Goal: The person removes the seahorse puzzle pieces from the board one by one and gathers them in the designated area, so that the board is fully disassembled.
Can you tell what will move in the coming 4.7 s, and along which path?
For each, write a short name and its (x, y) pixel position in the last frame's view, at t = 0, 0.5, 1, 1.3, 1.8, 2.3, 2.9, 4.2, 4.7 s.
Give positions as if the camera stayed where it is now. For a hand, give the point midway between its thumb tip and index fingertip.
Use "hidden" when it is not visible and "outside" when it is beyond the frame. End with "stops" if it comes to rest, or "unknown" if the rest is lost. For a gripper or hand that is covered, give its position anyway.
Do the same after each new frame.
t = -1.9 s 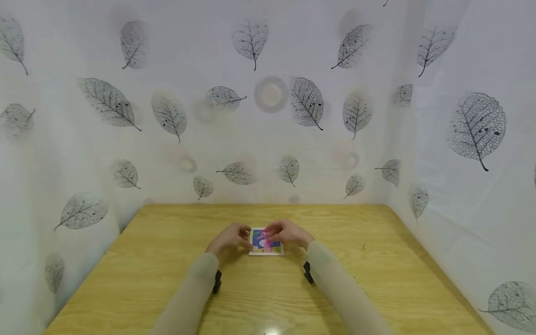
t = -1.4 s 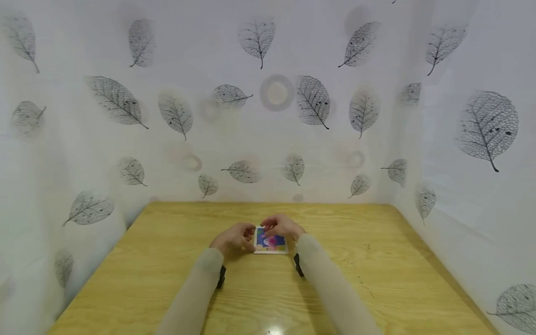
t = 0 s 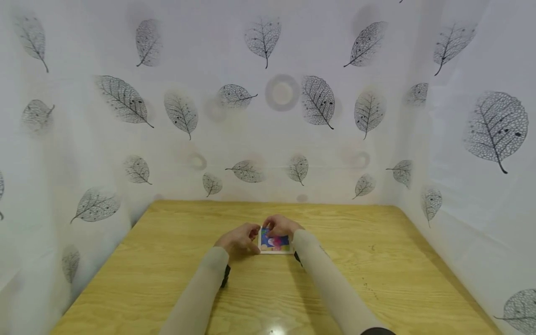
right hand: (265, 233) (266, 233) (264, 233) (264, 233) (265, 229) (264, 229) (266, 228) (270, 226) (274, 224)

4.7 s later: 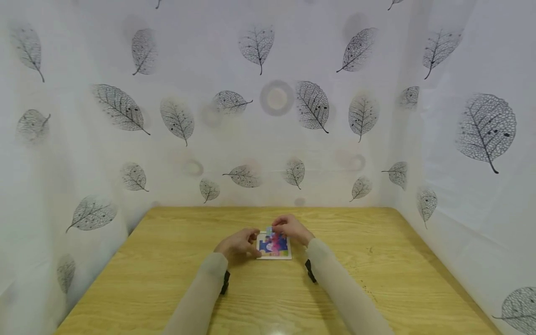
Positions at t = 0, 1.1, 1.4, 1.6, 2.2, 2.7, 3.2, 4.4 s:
blue and green puzzle piece: (271, 232) (290, 233) (297, 235) stops
right hand: (271, 228) (290, 230) (298, 233) (300, 232) (303, 231) (301, 230) (302, 230) (299, 235)

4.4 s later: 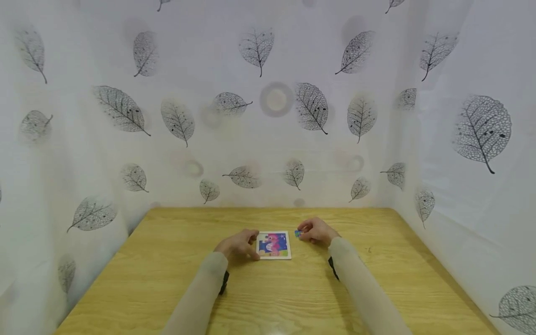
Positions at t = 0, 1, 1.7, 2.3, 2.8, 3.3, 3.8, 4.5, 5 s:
right hand: (298, 235) (288, 234) (273, 238) (268, 241) stops

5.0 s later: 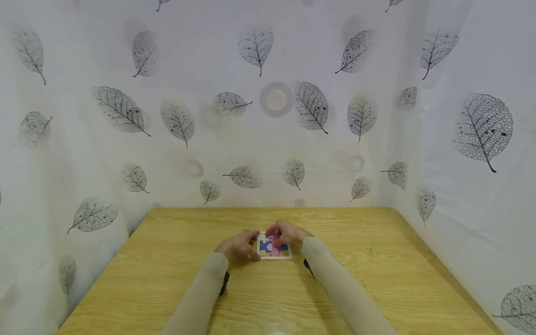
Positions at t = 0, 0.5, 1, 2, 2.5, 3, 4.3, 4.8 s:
pink puzzle piece: (273, 236) (273, 236) (273, 236) (277, 229) (288, 227) (297, 227) (313, 232) (313, 232)
right hand: (269, 241) (269, 241) (269, 239) (275, 228) (286, 225) (296, 226) (314, 231) (314, 232)

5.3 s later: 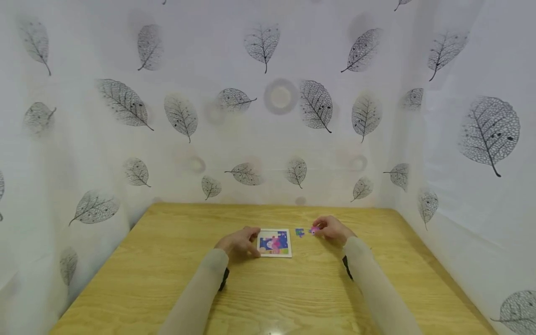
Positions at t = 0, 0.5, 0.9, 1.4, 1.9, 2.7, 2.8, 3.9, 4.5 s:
right hand: (314, 231) (315, 234) (315, 232) (311, 228) (293, 233) (282, 238) stops

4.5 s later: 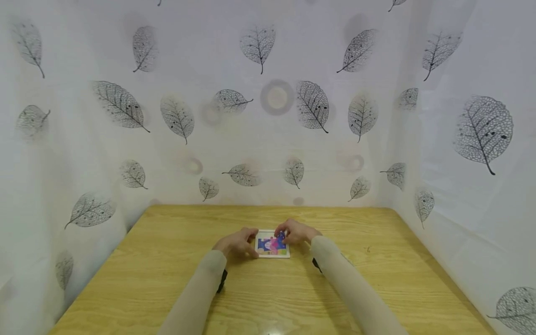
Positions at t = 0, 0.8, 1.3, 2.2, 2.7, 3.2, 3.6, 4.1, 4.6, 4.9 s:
dark blue dotted puzzle piece: (281, 236) (281, 236) (281, 236) (280, 231) (282, 229) (292, 231) (300, 230) (312, 229) (324, 227) (328, 230)
right hand: (279, 242) (278, 242) (278, 240) (277, 231) (279, 227) (291, 228) (301, 228) (311, 227) (323, 224) (328, 229)

